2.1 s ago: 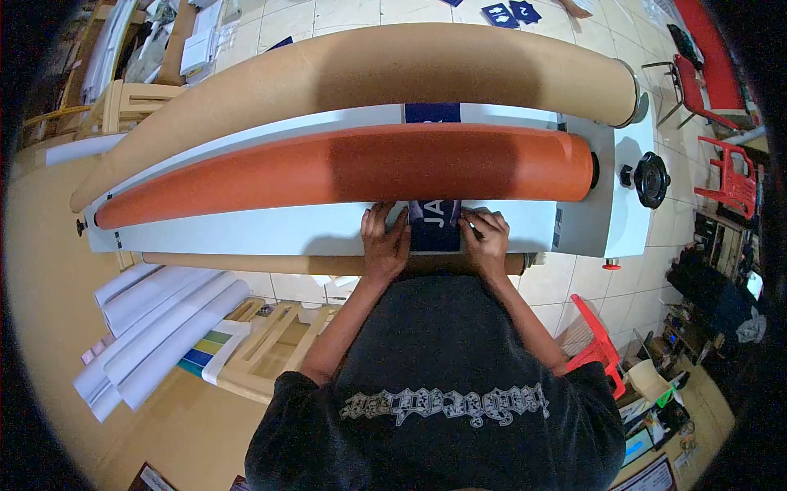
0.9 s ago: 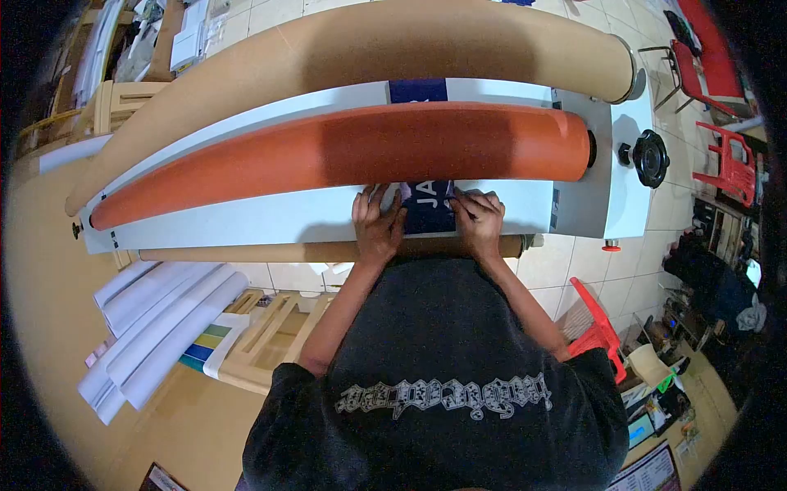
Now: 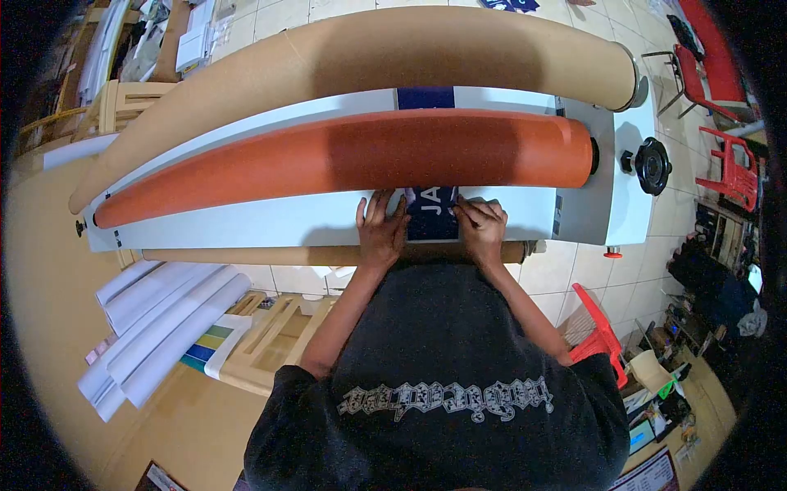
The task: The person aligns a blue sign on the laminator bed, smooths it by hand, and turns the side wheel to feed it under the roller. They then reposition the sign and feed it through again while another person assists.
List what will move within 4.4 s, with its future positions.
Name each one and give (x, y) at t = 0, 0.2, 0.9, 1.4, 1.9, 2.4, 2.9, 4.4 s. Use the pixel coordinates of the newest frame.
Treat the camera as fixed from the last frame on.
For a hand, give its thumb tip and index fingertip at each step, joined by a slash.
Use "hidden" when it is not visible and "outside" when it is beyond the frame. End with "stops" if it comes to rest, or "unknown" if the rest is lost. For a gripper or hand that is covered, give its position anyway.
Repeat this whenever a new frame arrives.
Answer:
right hand: (456, 213)/(459, 201) (457, 212)/(458, 199) (457, 211)/(461, 198) (456, 213)/(459, 200) (456, 212)/(459, 200) (455, 212)/(459, 199) (452, 218)/(460, 194) (447, 227)/(449, 200)

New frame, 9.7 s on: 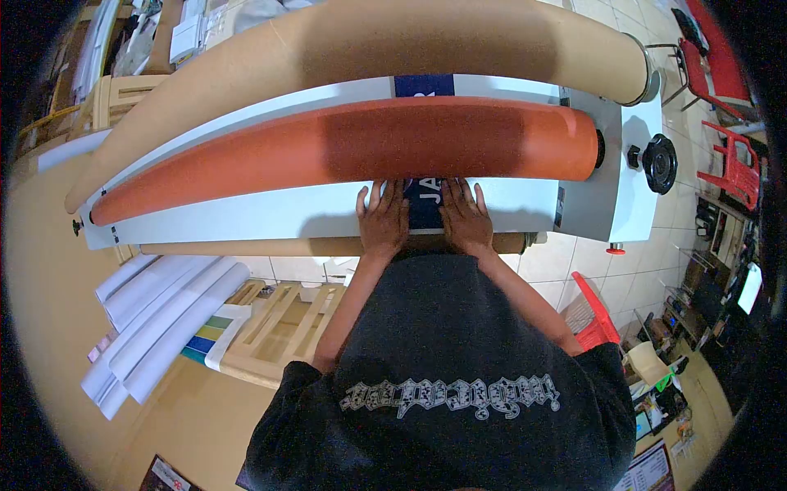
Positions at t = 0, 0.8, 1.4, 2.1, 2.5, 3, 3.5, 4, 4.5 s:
left hand: (404, 202)/(398, 178) (403, 202)/(398, 178) (414, 214)/(402, 183) (431, 238)/(402, 184) stops

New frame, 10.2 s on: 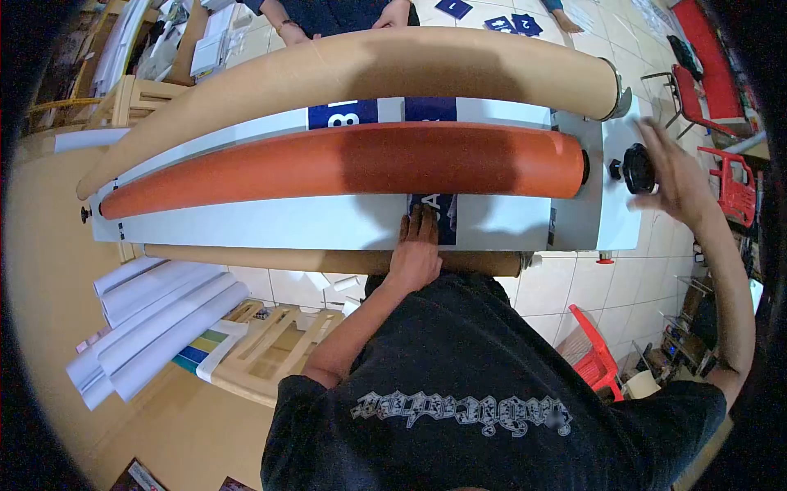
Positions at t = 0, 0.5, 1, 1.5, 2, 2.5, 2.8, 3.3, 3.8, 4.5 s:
right hand: (634, 184)/(647, 136) (632, 193)/(632, 149) (635, 195)/(615, 164) (632, 176)/(631, 150) (642, 188)/(633, 153) (638, 193)/(640, 143) (654, 201)/(626, 153) (641, 196)/(641, 139) (634, 191)/(643, 149) (632, 189)/(647, 151)

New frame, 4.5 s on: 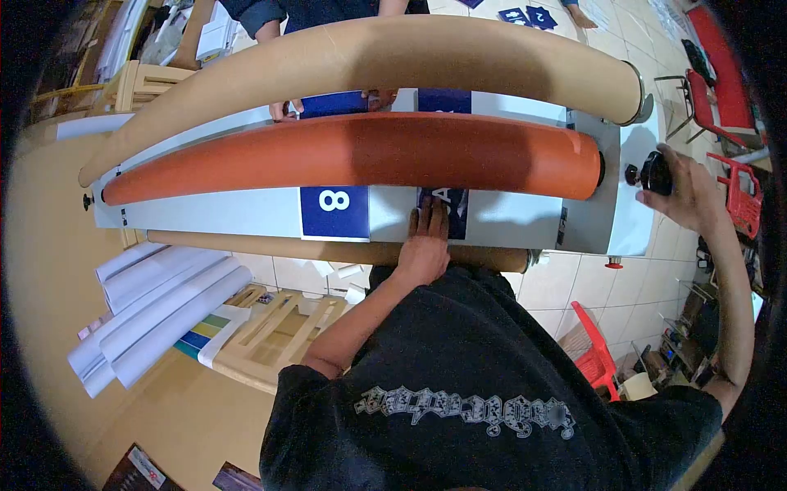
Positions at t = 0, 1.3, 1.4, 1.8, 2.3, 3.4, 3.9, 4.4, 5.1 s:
right hand: (648, 197)/(665, 160) (658, 216)/(653, 148) (649, 208)/(656, 147) (643, 166)/(673, 167) (481, 252)/(481, 230) (459, 241)/(462, 222) (459, 241)/(464, 222) (459, 241)/(470, 217) (459, 240)/(473, 216)

